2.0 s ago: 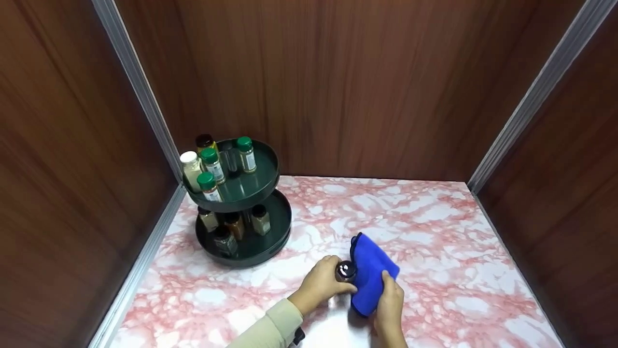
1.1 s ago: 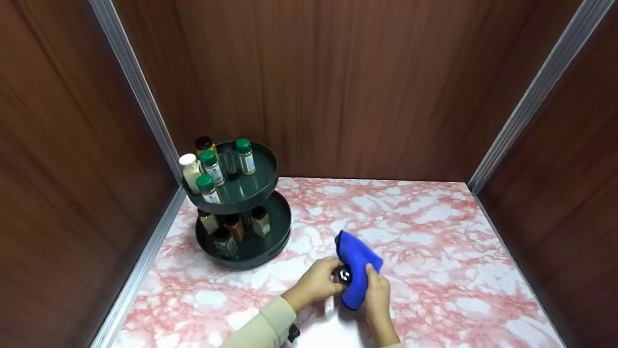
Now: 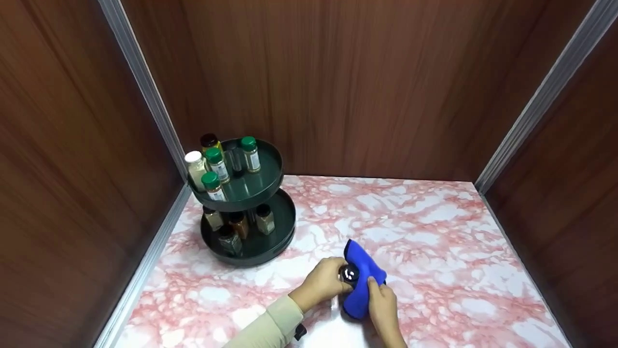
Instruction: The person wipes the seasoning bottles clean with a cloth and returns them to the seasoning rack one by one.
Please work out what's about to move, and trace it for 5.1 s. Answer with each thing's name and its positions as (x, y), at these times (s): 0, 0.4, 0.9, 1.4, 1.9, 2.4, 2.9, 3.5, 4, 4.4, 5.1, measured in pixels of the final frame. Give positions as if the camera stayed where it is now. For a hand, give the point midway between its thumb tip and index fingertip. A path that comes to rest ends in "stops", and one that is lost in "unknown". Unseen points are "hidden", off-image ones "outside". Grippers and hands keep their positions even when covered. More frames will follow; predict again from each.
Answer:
black-capped glass seasoning bottle: (349, 276) (349, 276) (349, 276) (348, 276) (348, 275) (342, 266) (344, 265) (346, 264) (340, 256) (344, 260) (339, 257)
blue cloth with black trim: (363, 276) (367, 262) (364, 276) (358, 265) (366, 273) (358, 266) (361, 275) (367, 264) (364, 271) (363, 264) (365, 260)
left hand: (354, 279) (354, 277) (354, 278) (354, 278) (356, 274) (354, 266) (351, 259) (351, 259) (345, 253) stops
right hand: (374, 280) (380, 261) (375, 279) (369, 269) (376, 277) (363, 271) (372, 266) (383, 260) (383, 262) (377, 259) (384, 255)

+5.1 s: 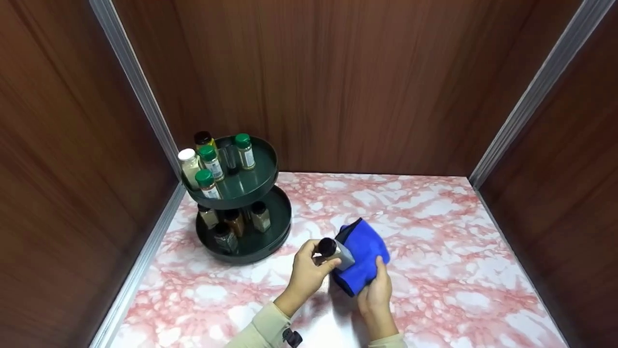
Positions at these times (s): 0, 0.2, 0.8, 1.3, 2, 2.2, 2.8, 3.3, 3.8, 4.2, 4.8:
black-capped glass seasoning bottle: (335, 253) (337, 251) (324, 253) (326, 264) (306, 255) (299, 250) (278, 235) (267, 230) (258, 227) stops
blue cloth with black trim: (360, 255) (354, 262) (362, 264) (348, 262) (345, 268) (345, 270) (348, 271) (350, 271) stops
left hand: (340, 249) (341, 247) (330, 249) (335, 262) (314, 252) (307, 247) (286, 229) (273, 224) (266, 222) stops
right hand: (379, 250) (369, 253) (381, 256) (358, 264) (357, 266) (357, 265) (362, 263) stops

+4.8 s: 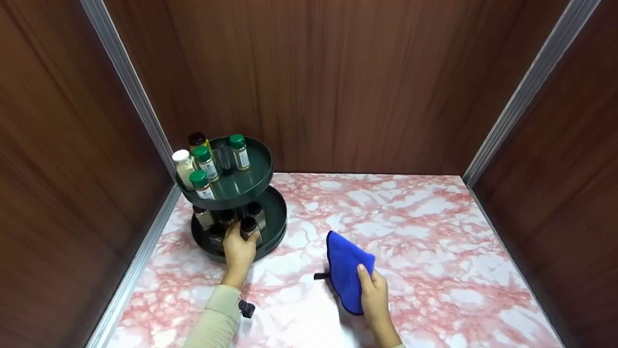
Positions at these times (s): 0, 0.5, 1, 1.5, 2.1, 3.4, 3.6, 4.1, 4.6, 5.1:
blue cloth with black trim: (349, 270) (350, 270) (354, 269) (355, 268) (362, 265) (361, 260) (364, 257) (367, 249) (353, 252) (354, 256)
left hand: (257, 224) (257, 226) (257, 226) (254, 225) (252, 219) (292, 228) (297, 231) (302, 236) (303, 239) (311, 247)
right hand: (361, 262) (363, 262) (366, 262) (369, 260) (375, 258) (376, 254) (379, 248) (379, 243) (364, 249) (360, 254)

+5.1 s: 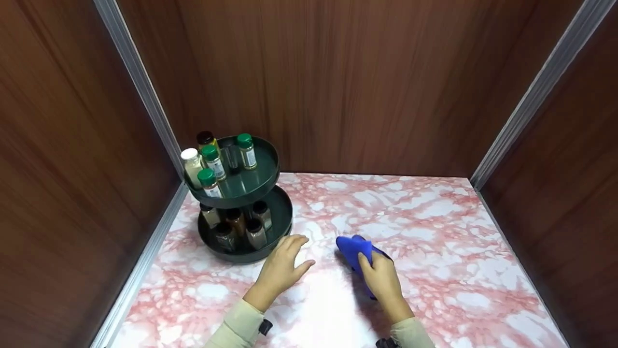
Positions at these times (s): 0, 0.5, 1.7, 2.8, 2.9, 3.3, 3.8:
blue cloth with black trim: (359, 257) (360, 262) (354, 262) (352, 268) stops
left hand: (316, 247) (318, 256) (322, 260) (330, 267) stops
right hand: (366, 255) (360, 263) (347, 271) (344, 286) stops

